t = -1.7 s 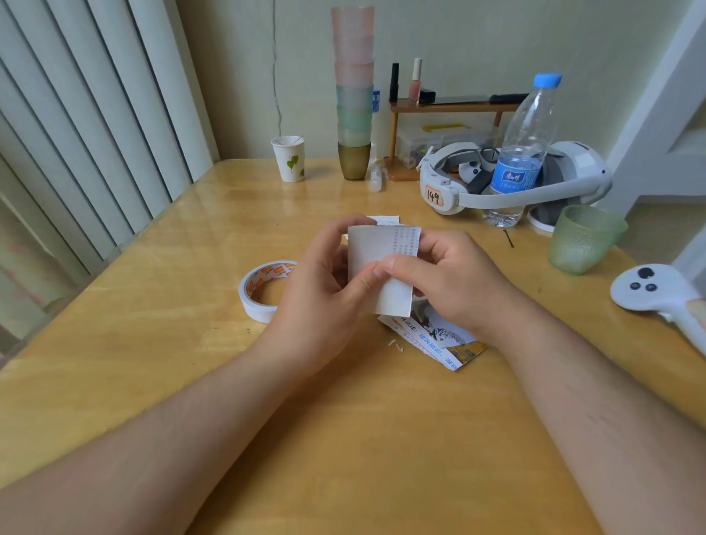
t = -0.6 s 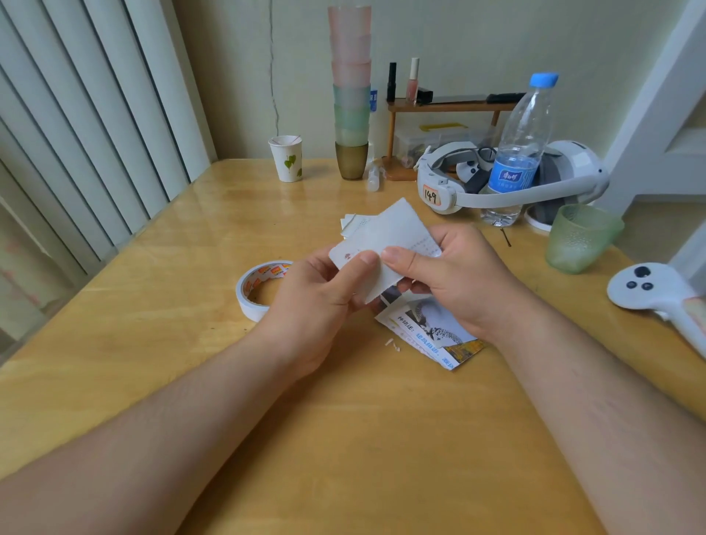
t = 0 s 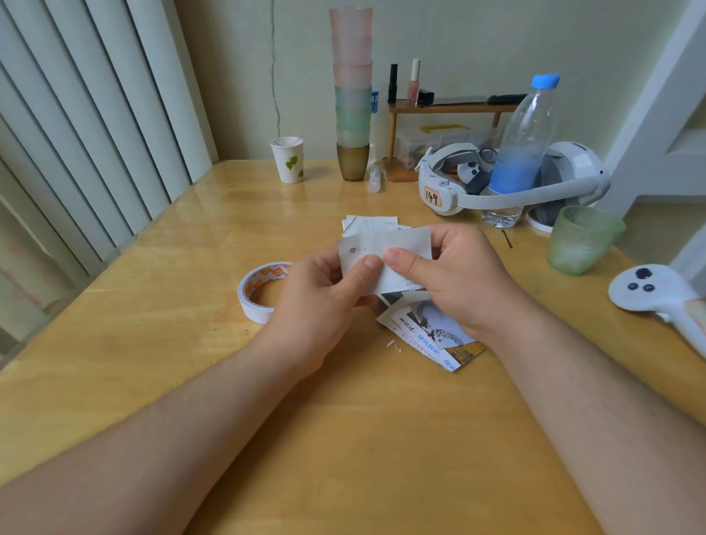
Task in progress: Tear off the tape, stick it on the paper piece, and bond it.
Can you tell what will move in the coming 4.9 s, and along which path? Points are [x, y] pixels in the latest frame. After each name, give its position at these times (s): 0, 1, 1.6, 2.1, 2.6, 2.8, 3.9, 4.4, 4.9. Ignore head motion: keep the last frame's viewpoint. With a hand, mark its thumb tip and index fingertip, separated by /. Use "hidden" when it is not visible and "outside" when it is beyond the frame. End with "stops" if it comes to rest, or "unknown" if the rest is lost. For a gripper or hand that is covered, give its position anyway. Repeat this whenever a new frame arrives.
white paper card with small print: [386, 260] [365, 249] [357, 206] [359, 222] [369, 219] [378, 222] stops
roll of white double-sided tape: [269, 291] [269, 291] [269, 291] [269, 291] [269, 291] [269, 291] [269, 291] [325, 268] [354, 246]
left hand: [371, 258]/[383, 252] [364, 251]/[371, 245] [331, 225]/[346, 207] [385, 286]/[399, 284] [402, 318]/[417, 310] [406, 322]/[418, 307] [383, 321]/[390, 286] [321, 289]/[326, 275] [366, 275]/[365, 251]
right hand: [389, 254]/[384, 242] [394, 249]/[390, 248] [413, 222]/[406, 222] [406, 229]/[394, 235] [417, 229]/[402, 224] [454, 240]/[432, 242] [413, 272]/[407, 249] [362, 274]/[348, 265] [381, 253]/[375, 227]

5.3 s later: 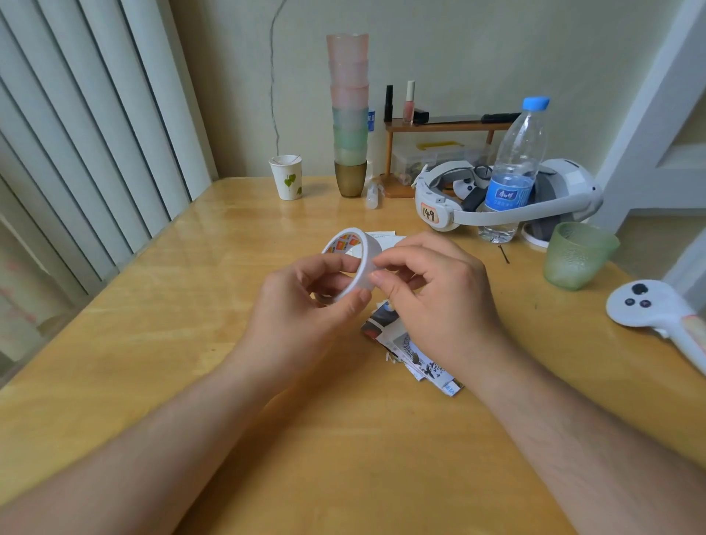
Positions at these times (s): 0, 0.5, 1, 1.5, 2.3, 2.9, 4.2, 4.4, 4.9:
roll of white double-sided tape: [351, 265] [351, 267] [347, 275] [344, 275] [339, 278] hidden [270, 297] stops
left hand: [365, 293]/[360, 268] [365, 288]/[356, 264] [362, 284]/[362, 275] [356, 281]/[362, 274] [358, 279]/[362, 285] [351, 252]/[351, 260] [380, 293]/[386, 271] [372, 269]/[380, 260] [356, 260]/[362, 263]
right hand: [377, 272]/[378, 262] [379, 273]/[380, 272] [373, 279]/[371, 284] [375, 276]/[372, 281] [375, 272]/[371, 277] [376, 258]/[377, 264] [373, 260]/[375, 260] [373, 262]/[372, 257] [391, 263]/[370, 252]

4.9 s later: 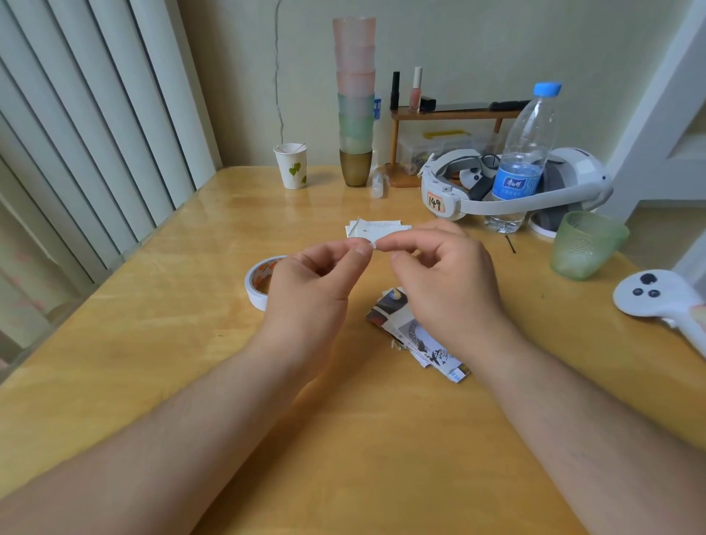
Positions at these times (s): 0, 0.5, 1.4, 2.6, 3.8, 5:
small piece of white-backed tape: [373, 245] [376, 250] hidden [392, 264] [394, 250] [396, 246]
left hand: [362, 246]/[368, 250] [363, 256]/[385, 262] [343, 234]/[396, 268] [395, 286]/[410, 268] [391, 296]/[397, 239] [404, 298]/[399, 236]
right hand: [397, 250]/[377, 239] [385, 250]/[375, 250] [380, 256]/[381, 262] [394, 254]/[390, 266] [393, 259]/[396, 263] [399, 251]/[398, 255]

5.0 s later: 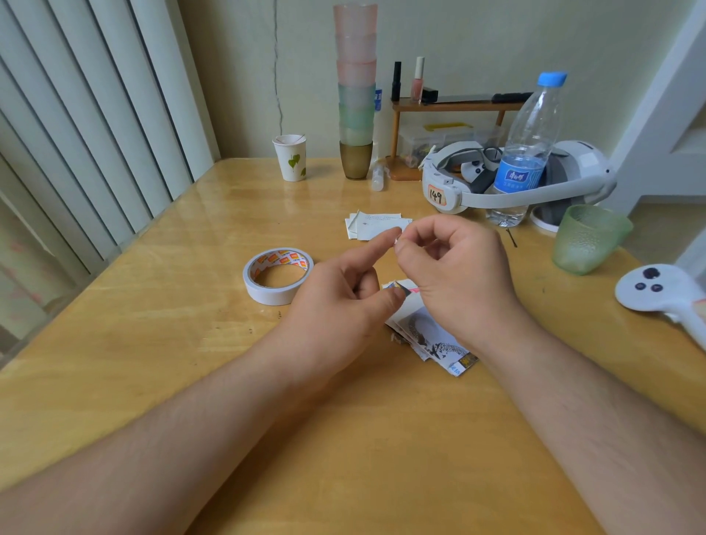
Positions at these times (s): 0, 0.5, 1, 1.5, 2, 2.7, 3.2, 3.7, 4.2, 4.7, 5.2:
small piece of white-backed tape: [397, 238] [395, 240] [396, 236] [403, 228] [405, 229] [401, 236] [398, 241] [460, 234] [480, 260] stops
left hand: [404, 290]/[400, 228] [404, 286]/[397, 229] [385, 280]/[401, 220] [381, 279]/[404, 221] [379, 279]/[403, 221] [391, 285]/[404, 228] [397, 286]/[408, 241] [386, 287]/[400, 250] [388, 292]/[402, 259] stops
right hand: [400, 243]/[400, 247] [397, 244]/[393, 245] [397, 234]/[391, 243] [397, 240]/[394, 243] [397, 244]/[393, 243] [396, 242]/[399, 245] [397, 246]/[398, 251] [468, 239]/[468, 246] [499, 250]/[488, 248] [481, 242]/[470, 238] [416, 339]/[405, 301]

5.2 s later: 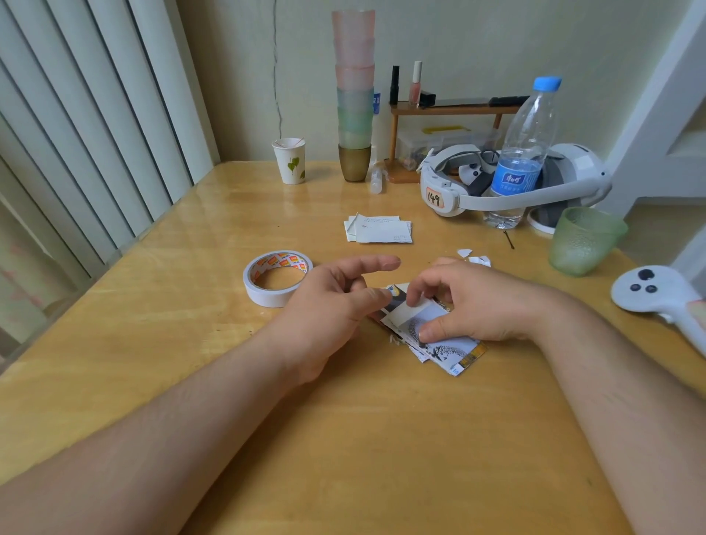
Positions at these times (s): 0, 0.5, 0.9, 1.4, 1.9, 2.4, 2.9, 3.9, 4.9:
paper piece with gray illustration: [431, 332] [432, 335] [426, 333] [424, 325] [445, 317] [427, 293] [404, 257] [417, 272] [419, 279]
paper piece with yellow picture: hidden hidden hidden [402, 349] [404, 332] [395, 339] stops
left hand: [387, 295]/[400, 267] [385, 295]/[398, 266] [379, 296]/[392, 262] [405, 316]/[387, 226] [391, 310]/[375, 224] [400, 285]/[382, 228] [389, 271]/[379, 210] [386, 280]/[398, 247] [417, 310]/[408, 269]
right hand: [414, 340]/[403, 303] [421, 312]/[425, 301] [425, 300]/[424, 296] [411, 299]/[407, 272] [433, 283]/[425, 268] [428, 261]/[427, 268] [416, 261]/[416, 249] [407, 254]/[390, 252] [420, 255]/[407, 252]

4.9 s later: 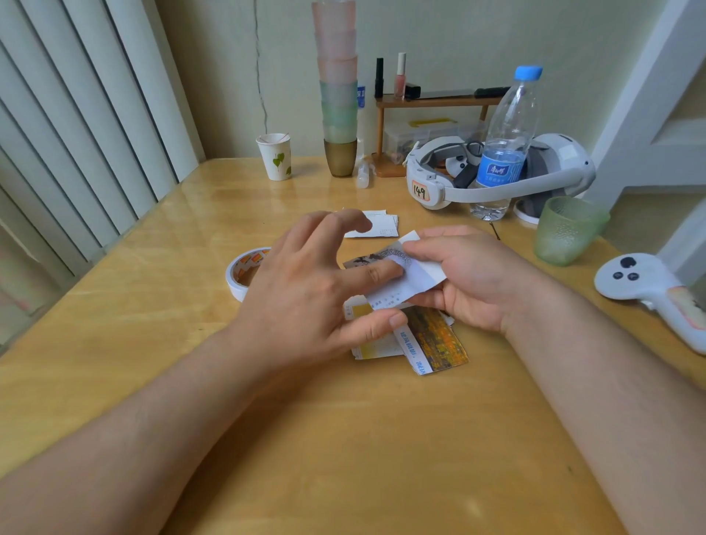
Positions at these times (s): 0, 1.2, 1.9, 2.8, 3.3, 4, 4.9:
paper piece with gray illustration: [395, 271] [397, 251] [396, 244] [394, 241] [393, 239] [393, 239] [383, 258]
left hand: [398, 304]/[390, 262] [381, 287]/[388, 226] [380, 285]/[380, 213] [385, 290]/[377, 205] [383, 290]/[374, 205] [383, 291]/[373, 206] [325, 232]/[333, 237]
right hand: [403, 248]/[390, 245] [408, 228]/[388, 228] [405, 221]/[381, 218] [397, 223]/[374, 221] [396, 225]/[373, 224] [396, 228]/[373, 229] [403, 233]/[386, 230]

